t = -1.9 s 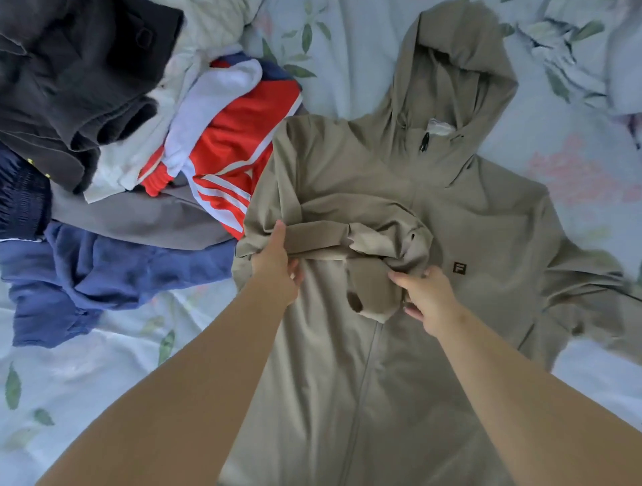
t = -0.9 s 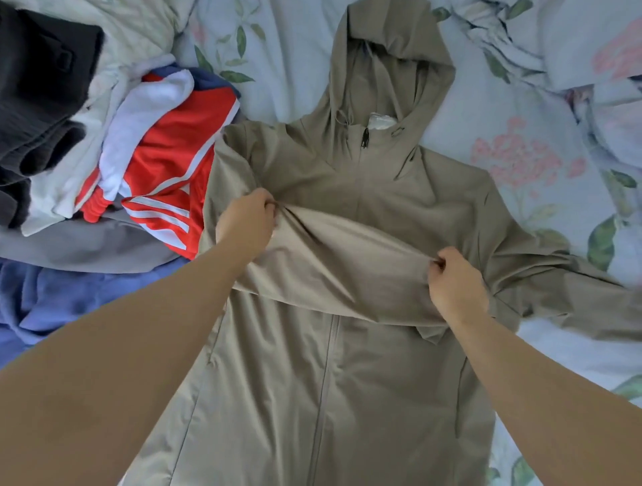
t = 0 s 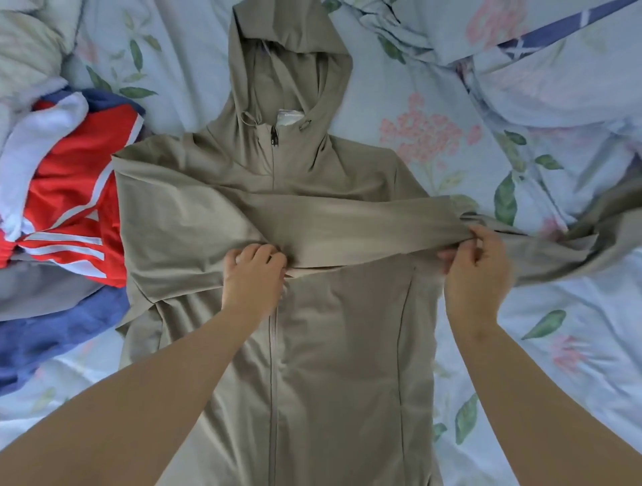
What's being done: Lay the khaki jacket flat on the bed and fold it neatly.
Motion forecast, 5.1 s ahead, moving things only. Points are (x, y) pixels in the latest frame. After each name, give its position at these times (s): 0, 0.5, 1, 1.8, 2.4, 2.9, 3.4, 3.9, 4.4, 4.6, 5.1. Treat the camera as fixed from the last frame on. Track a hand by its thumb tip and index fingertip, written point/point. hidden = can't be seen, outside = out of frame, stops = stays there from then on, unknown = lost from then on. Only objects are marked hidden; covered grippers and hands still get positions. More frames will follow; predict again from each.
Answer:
khaki hooded jacket: (281, 286) (284, 289) (301, 280) (286, 285) (280, 291) (285, 290) (292, 288) (286, 291) (284, 291) stops
left hand: (281, 269)/(277, 277) (349, 246)/(343, 209) (331, 199)/(330, 186) (333, 255)/(330, 219) (326, 237)/(312, 210) (376, 258)/(371, 234) (390, 241)/(384, 222) (270, 194)/(271, 212) (248, 264)/(200, 255) (354, 220)/(350, 197) (343, 180)/(344, 181)
right hand: (472, 241)/(461, 222) (480, 272)/(509, 264) (564, 240)/(574, 223) (515, 231)/(532, 235) (410, 250)/(419, 234) (494, 257)/(495, 253) (537, 232)/(540, 229) (363, 277)/(356, 262) (422, 276)/(423, 260) (410, 296)/(418, 277) (429, 293)/(424, 295)

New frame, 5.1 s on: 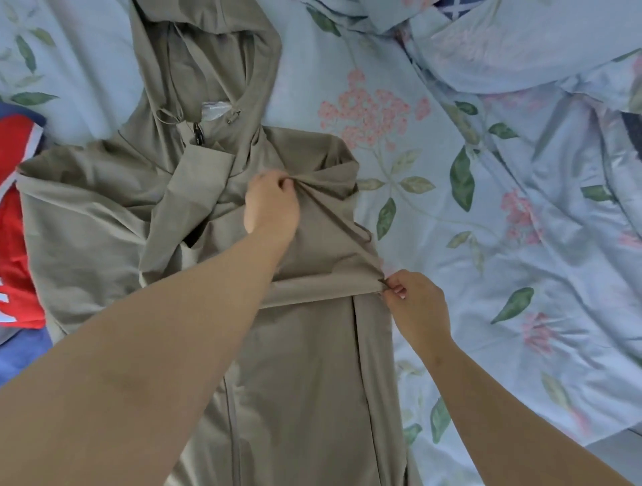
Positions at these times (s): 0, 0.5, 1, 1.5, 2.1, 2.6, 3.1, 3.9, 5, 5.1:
khaki hooded jacket: (226, 306) (223, 309) (226, 303) (224, 305) (220, 314) (202, 323) (211, 317) (220, 312) (201, 322) (199, 323)
left hand: (281, 176)/(285, 176) (246, 200)/(249, 204) (203, 231)/(198, 207) (95, 260)/(94, 254) outside/(9, 257) outside outside (89, 240)/(106, 240) outside outside
right hand: (389, 288)/(385, 290) (352, 266)/(354, 246) (349, 177)/(351, 187) (241, 249)/(244, 226) (240, 278)/(250, 233) (181, 282)/(191, 241) (186, 298)/(195, 259) (186, 306)/(197, 259) (147, 260)/(152, 240) (150, 251)/(156, 248)

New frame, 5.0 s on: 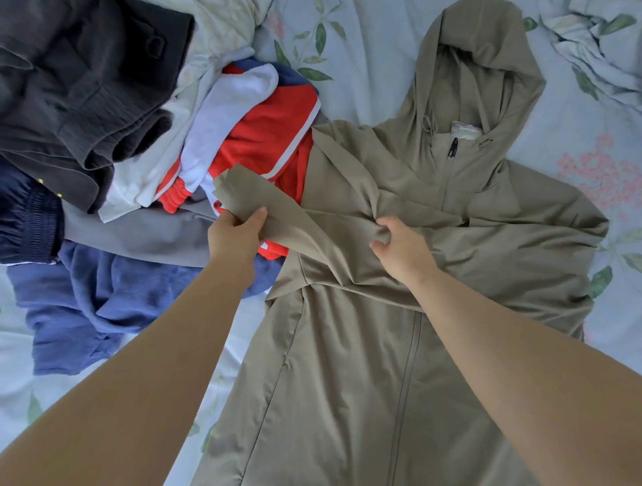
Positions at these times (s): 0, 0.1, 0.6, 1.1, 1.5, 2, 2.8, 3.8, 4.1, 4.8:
khaki hooded jacket: (419, 311) (418, 311) (417, 308) (415, 312) (414, 312) (424, 311) (426, 279) (426, 285) (426, 288) (425, 316)
left hand: (262, 208)/(258, 210) (254, 212)/(250, 216) (230, 180)/(204, 190) (218, 206)/(212, 206) (196, 176)/(211, 196) (378, 203)/(370, 179) (432, 174)/(422, 144) (420, 137)/(422, 139) (443, 139)/(441, 159) (407, 229)/(384, 241)
right hand: (373, 238)/(374, 221) (376, 231)/(375, 230) (359, 225)/(360, 198) (351, 245)/(351, 225) (343, 251)/(348, 228) (402, 248)/(414, 222) (482, 145)/(476, 133) (506, 123)/(500, 114) (502, 189)/(483, 191) (516, 248)/(488, 263)

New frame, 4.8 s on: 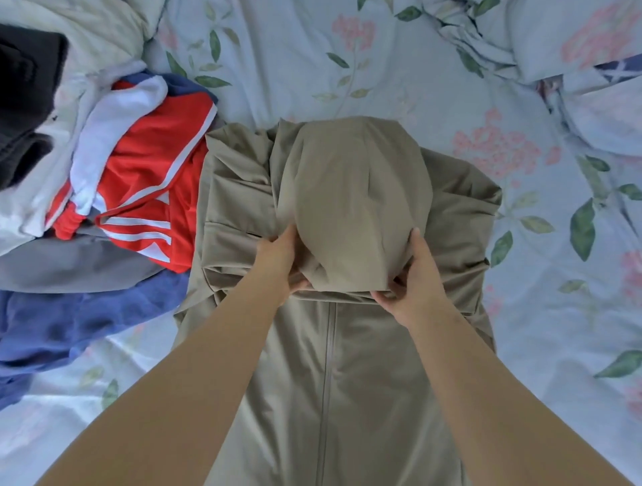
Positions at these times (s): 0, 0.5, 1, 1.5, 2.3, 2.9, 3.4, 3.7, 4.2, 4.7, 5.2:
khaki hooded jacket: (336, 306) (335, 309) (334, 308) (335, 316) (334, 328) (330, 334) (331, 353) (325, 343) (320, 349) (311, 374) (302, 334)
left hand: (305, 223)/(294, 238) (286, 262)/(283, 238) (301, 241)/(302, 228) (314, 269)/(304, 268) (298, 319)/(270, 293) (349, 472)/(353, 410) (298, 434)/(319, 399) (299, 416)/(292, 387) (305, 456)/(297, 411) (282, 466)/(278, 432) (245, 413)/(251, 395)
right hand: (405, 226)/(393, 245) (390, 261)/(396, 253) (367, 238)/(368, 230) (366, 267)/(371, 263) (386, 320)/(393, 314) (453, 476)/(497, 451) (403, 426)/(394, 430) (414, 362)/(422, 347) (386, 430)/(413, 458) (369, 393)/(376, 404) (369, 350)/(360, 327)

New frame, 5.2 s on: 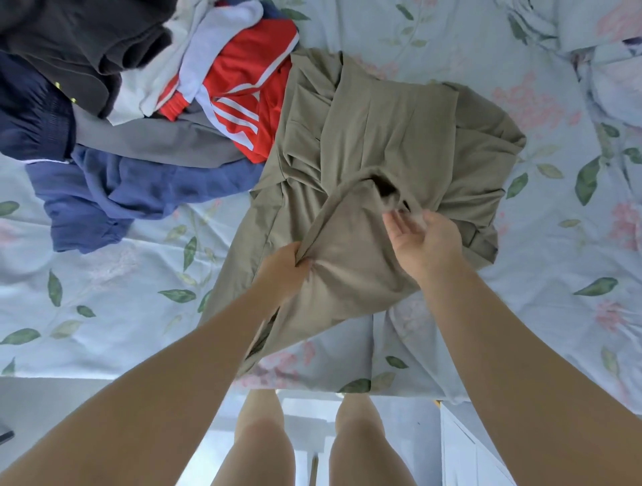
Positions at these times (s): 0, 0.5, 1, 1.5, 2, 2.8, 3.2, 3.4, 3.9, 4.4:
khaki hooded jacket: (361, 200) (352, 203) (347, 194) (361, 196) (384, 182) (424, 133) (400, 146) (398, 153) (404, 171) (408, 248)
left hand: (307, 255)/(309, 250) (298, 294)/(270, 256) (273, 288)/(264, 258) (268, 260)/(267, 252) (297, 174)/(293, 176) (339, 34)/(341, 16) (348, 193)/(348, 150) (320, 224)/(338, 175) (325, 210)/(351, 205) (341, 267)/(337, 273)
right hand: (413, 210)/(405, 201) (335, 238)/(316, 216) (298, 254)/(289, 246) (387, 246)/(393, 238) (492, 238)/(502, 237) (553, 79)/(576, 60) (389, 216)/(403, 170) (397, 216)/(405, 171) (439, 231)/(423, 224) (441, 295)/(428, 285)

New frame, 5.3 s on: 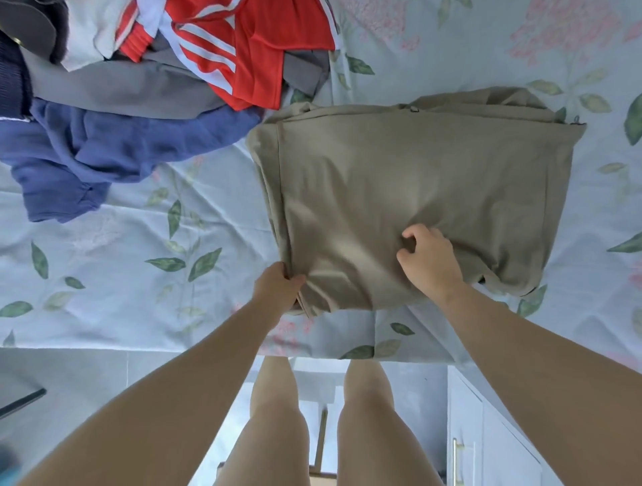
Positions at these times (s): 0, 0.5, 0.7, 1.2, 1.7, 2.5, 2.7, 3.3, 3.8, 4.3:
khaki hooded jacket: (411, 205) (407, 203) (405, 204) (417, 201) (416, 204) (417, 204) (414, 206) (410, 209) (503, 119) (462, 220)
left hand: (298, 271)/(292, 272) (292, 284)/(271, 274) (329, 257)/(306, 209) (390, 273)/(384, 233) (387, 222)/(381, 186) (425, 128)/(407, 100) (426, 147)/(402, 110) (416, 141)/(409, 135) outside (352, 200)/(350, 212)
right hand: (405, 248)/(405, 233) (421, 265)/(419, 251) (454, 270)/(457, 261) (573, 279)/(572, 288) (437, 257)/(438, 280) (431, 263)/(433, 283) (433, 262)/(433, 280) (423, 266)/(426, 261) outside (578, 266)/(587, 276)

